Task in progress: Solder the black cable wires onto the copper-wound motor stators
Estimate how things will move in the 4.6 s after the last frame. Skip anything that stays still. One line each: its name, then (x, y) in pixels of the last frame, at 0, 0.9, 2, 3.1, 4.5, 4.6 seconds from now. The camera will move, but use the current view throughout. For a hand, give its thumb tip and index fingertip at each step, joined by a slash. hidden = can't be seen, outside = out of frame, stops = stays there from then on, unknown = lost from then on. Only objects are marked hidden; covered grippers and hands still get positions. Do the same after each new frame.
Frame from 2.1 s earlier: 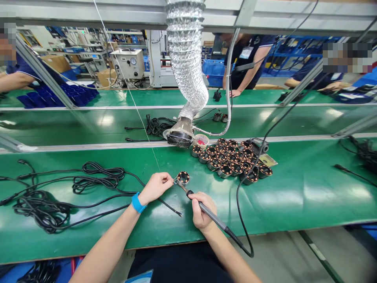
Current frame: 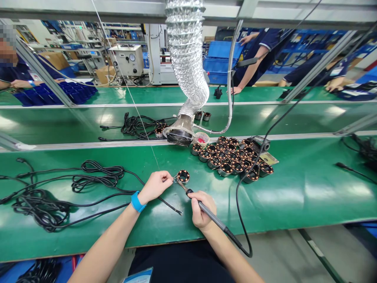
gray soldering iron: (205, 209) (205, 209) (195, 194) (187, 193) (197, 199) (193, 201)
copper-wound motor stator: (183, 176) (183, 176) (182, 177) (177, 179) (167, 159) (167, 159)
coiled black cable: (44, 208) (44, 208) (44, 208) (44, 208) (38, 215) (38, 215)
left hand: (172, 181)/(171, 185) (178, 180)/(175, 187) (173, 173)/(174, 179) (176, 174)/(177, 181) (170, 209)/(171, 206) (171, 205)/(169, 208)
right hand: (195, 198)/(189, 197) (196, 198)/(190, 196) (187, 190)/(187, 179) (181, 184)/(178, 174) (192, 194)/(188, 184) (187, 196)/(183, 186)

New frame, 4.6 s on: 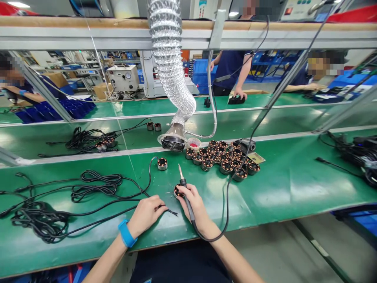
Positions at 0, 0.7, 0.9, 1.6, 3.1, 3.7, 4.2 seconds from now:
gray soldering iron: (187, 200) (187, 197) (188, 197) (188, 197) (190, 195) (185, 188) (184, 183)
copper-wound motor stator: (179, 192) (179, 192) (179, 192) (179, 191) (181, 189) (178, 185) (176, 183)
coiled black cable: (42, 219) (45, 217) (45, 217) (49, 215) (48, 216) (46, 217) (46, 212)
left hand: (167, 207)/(166, 210) (175, 183)/(176, 190) (169, 183)/(170, 189) (175, 205)/(175, 202) (171, 201)/(169, 204) (169, 181)/(171, 183) (170, 180)/(170, 184)
right hand: (182, 196)/(178, 186) (178, 197)/(178, 184) (178, 198)/(178, 183) (178, 198)/(179, 183) (181, 195)/(183, 181) (174, 190)/(177, 175) (174, 179)/(176, 173)

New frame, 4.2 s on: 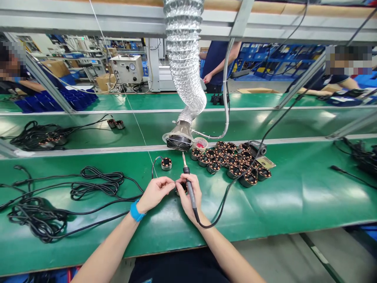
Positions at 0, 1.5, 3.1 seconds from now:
gray soldering iron: (190, 189) (189, 194) (208, 206)
left hand: (175, 184)/(175, 188) (176, 190)/(174, 196) (173, 183)/(171, 187)
right hand: (179, 183)/(182, 176) (179, 190)/(180, 183) (195, 195)/(188, 196)

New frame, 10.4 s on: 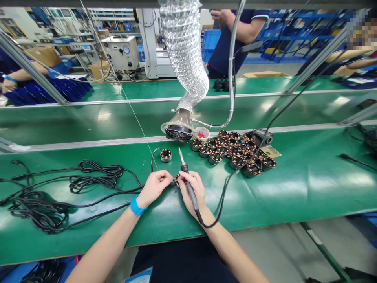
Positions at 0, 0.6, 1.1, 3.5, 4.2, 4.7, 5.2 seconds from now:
gray soldering iron: (190, 189) (185, 188) (185, 190) (214, 208) (210, 207) (213, 207) (210, 205)
coiled black cable: (40, 210) (28, 214) (25, 218) (37, 212) stops
right hand: (182, 181)/(180, 172) (177, 181)/(173, 174) (177, 183)/(174, 177) (201, 197)/(193, 195) (199, 197)/(190, 197) (201, 197)/(193, 195) (197, 194)/(191, 191)

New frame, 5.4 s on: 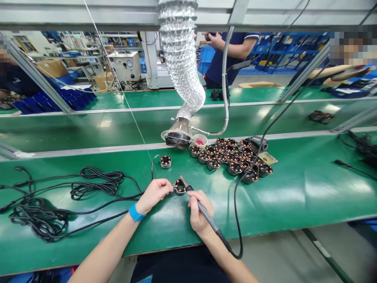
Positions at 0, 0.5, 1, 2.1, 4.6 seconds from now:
gray soldering iron: (202, 208) (183, 192) (189, 194) (186, 199) hidden
copper-wound motor stator: (180, 187) (179, 186) (184, 189) (177, 188) (173, 121)
coiled black cable: (41, 217) (34, 223) (38, 220) (32, 222) (49, 213)
left hand: (174, 187)/(172, 192) (175, 189)/(170, 192) (172, 187)/(169, 192) (175, 183)/(174, 189) (173, 120)/(170, 113)
right hand: (193, 198)/(188, 194) (178, 190)/(176, 175) (182, 193)/(181, 179) (179, 194)/(175, 186) unknown

